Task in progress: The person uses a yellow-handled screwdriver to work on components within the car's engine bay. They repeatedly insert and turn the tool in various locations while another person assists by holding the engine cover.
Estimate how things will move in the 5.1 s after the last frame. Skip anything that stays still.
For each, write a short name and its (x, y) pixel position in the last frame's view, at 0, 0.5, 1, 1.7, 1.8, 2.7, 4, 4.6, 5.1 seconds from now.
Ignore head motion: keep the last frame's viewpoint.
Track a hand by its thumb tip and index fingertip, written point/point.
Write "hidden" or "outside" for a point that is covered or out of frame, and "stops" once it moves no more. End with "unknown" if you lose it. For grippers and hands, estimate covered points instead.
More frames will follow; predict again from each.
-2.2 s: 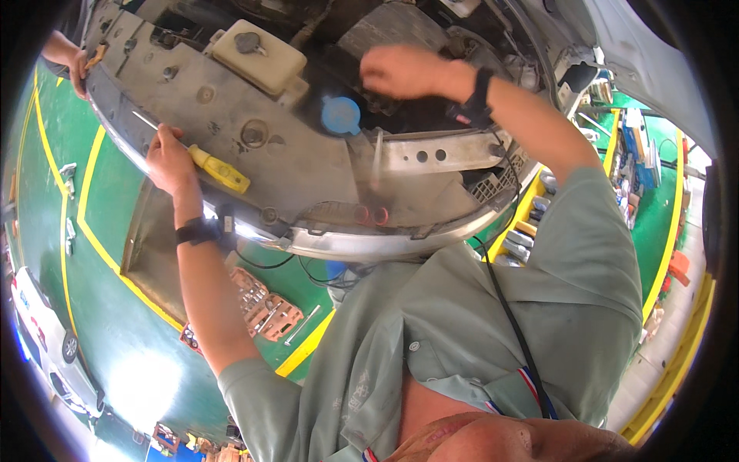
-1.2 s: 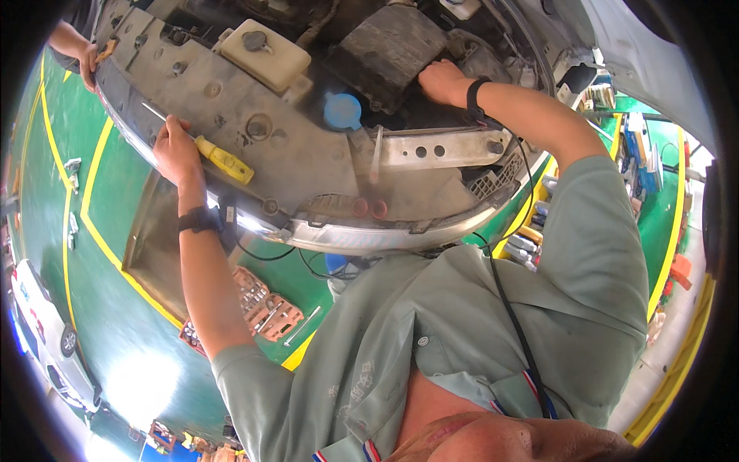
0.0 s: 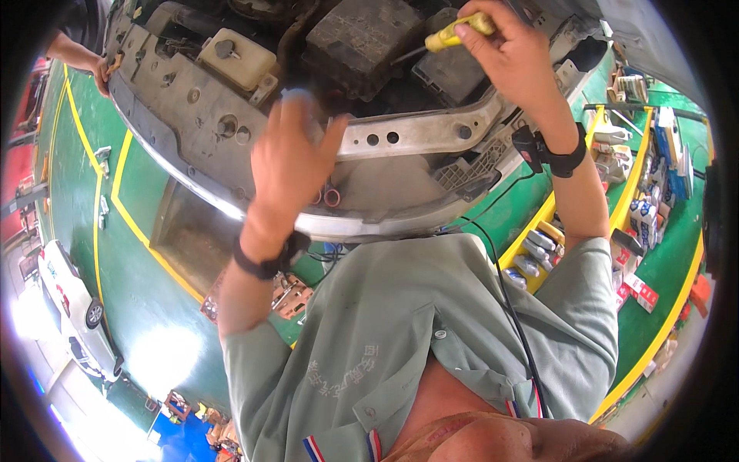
yellow-handled screwdriver: (445, 38) (429, 46) (427, 46) (428, 38) (429, 39) (426, 40) hidden (413, 25) (405, 39)
red-handled scissors: (329, 185) (327, 168) (313, 177) (246, 261) (240, 262) (231, 298) (421, 370) hidden hidden
left hand: (343, 124)/(315, 109) (337, 193)/(317, 176) (314, 194)/(304, 189) (269, 259)/(261, 258) (266, 262)/(258, 261) (247, 293)/(243, 290) (416, 371)/(417, 368) (386, 384)/(383, 380) (316, 264)/(296, 260)
right hand: (464, 29)/(470, 14) (427, 39)/(432, 25) (424, 39)/(431, 25) (432, 20)/(447, 16) (434, 19)/(450, 16) (427, 27)/(430, 12) outside (389, 18)/outside (399, 44)/(399, 26)

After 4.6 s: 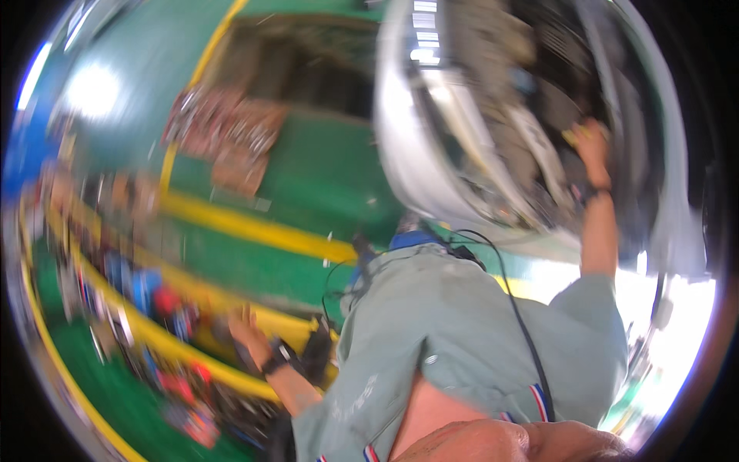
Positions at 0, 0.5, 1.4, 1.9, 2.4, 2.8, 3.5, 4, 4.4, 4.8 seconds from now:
left hand: (232, 312)/(233, 306) (415, 127)/(411, 107) (458, 128)/(465, 123) (464, 128)/(470, 123) (465, 129)/(472, 125) (466, 131)/(471, 127) (460, 128)/(468, 124) (451, 129)/(456, 127) stops
right hand: (569, 121)/(576, 118) (566, 129)/(574, 125) (580, 140)/(586, 137) (582, 128)/(589, 130) (577, 136)/(582, 134) (576, 129)/(581, 126) (582, 132)/(585, 132) (575, 139)/(580, 135) stops

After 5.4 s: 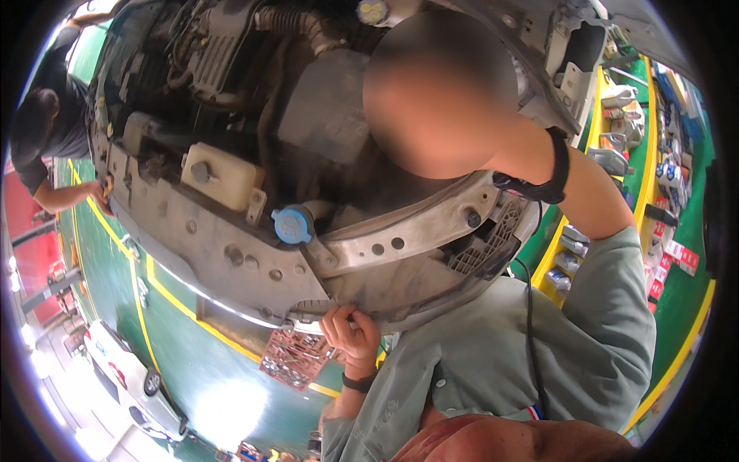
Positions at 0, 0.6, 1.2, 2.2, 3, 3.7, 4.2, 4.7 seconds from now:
yellow-handled screwdriver: hidden hidden (400, 116) (386, 124) (433, 44) (432, 30) stops
right hand: (398, 123)/(393, 105) (410, 119)/(396, 100) (411, 109)/(412, 100) (394, 119)/(389, 98) (444, 30)/(442, 13) (434, 30)/(438, 14) (435, 31)/(439, 16) (430, 35)/(434, 18)

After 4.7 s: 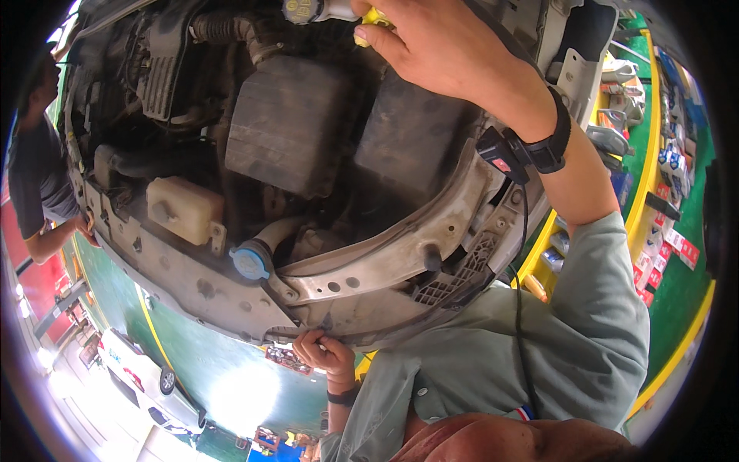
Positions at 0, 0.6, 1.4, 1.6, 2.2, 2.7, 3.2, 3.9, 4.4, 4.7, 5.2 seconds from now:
yellow-handled screwdriver: (367, 28) (349, 33) (355, 27) (353, 23) (343, 22) (341, 29) (308, 34) (326, 22) (325, 121) (271, 226) (340, 150)
left hand: (323, 338)/(321, 334) (328, 331)/(325, 325) (332, 327)/(329, 323) (333, 327)/(329, 323) (331, 327)/(330, 323) (329, 329)/(327, 324) (324, 330)/(323, 324) (323, 331)/(322, 325) (328, 329)/(326, 324) stops
right hand: (371, 31)/(374, 7) (352, 16)/outside (351, 6)/outside (356, 0)/outside (347, 5)/outside (345, 14)/outside (293, 31)/(290, 14) (343, 24)/(337, 18) (382, 106)/(308, 56) (295, 226)/(259, 193) (358, 141)/(334, 117)

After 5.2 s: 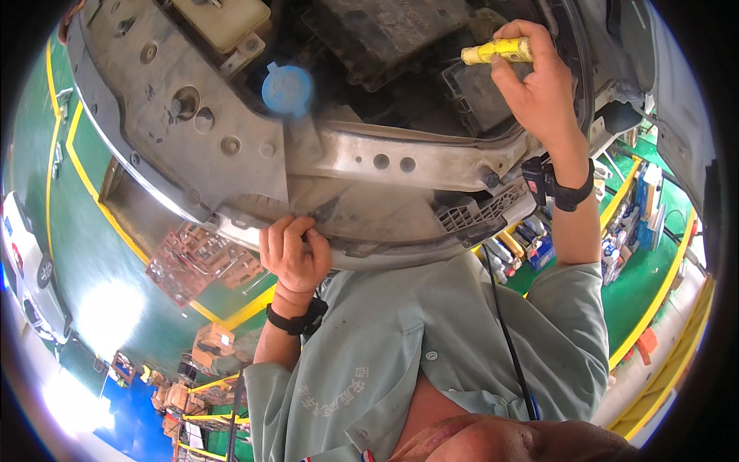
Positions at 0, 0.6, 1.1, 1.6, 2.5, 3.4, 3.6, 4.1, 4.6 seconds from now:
yellow-handled screwdriver: (480, 53) (481, 50) (481, 52) (469, 40) (453, 54) (476, 62) (468, 69) (442, 88) (388, 70)
left hand: (308, 229)/(310, 220) (308, 229)/(310, 220) (306, 226)/(309, 219) (313, 214)/(315, 210) unknown
right hand: (499, 58)/(506, 33) (498, 55)/(504, 30) (493, 43)/(503, 25) (484, 31)/(495, 20) (456, 35)/(462, 17) (484, 61)/(499, 53) (488, 73)/(501, 65) (465, 97)/(477, 83) (403, 76)/(414, 66)

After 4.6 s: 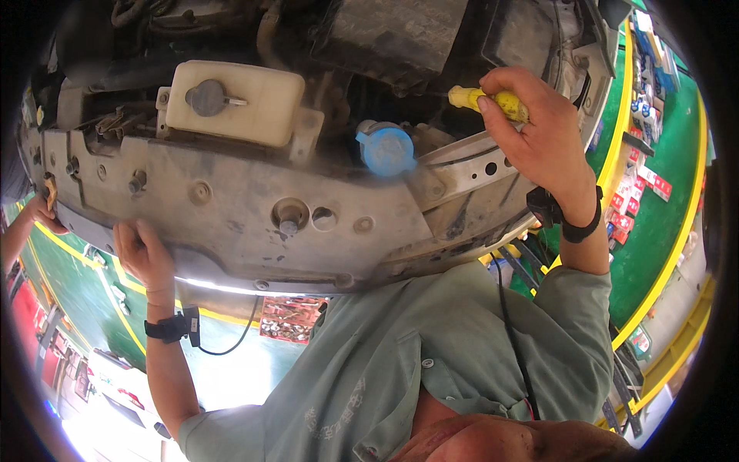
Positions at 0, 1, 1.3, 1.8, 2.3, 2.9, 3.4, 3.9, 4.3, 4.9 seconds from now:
yellow-handled screwdriver: (471, 98) (456, 102) (441, 34) (314, 16) (304, 18) (300, 5) (327, 194) (293, 329) (317, 318) (323, 311)
left hand: (140, 218)/(141, 237) (142, 218)/(140, 220) (145, 219)/(145, 221) (146, 221)/(146, 223) (145, 221)/(146, 223) (145, 220)/(146, 223) (142, 207)/(146, 212) (128, 196)/(131, 195) (133, 194)/(128, 191) outside/(293, 9)
right hand: (487, 100)/(492, 87) (487, 102)/(486, 80) (512, 31)/(519, 13) outside outside outside (457, 130)/(500, 75) (314, 264)/(300, 248) (345, 262)/(323, 232) (458, 37)/(442, 39)

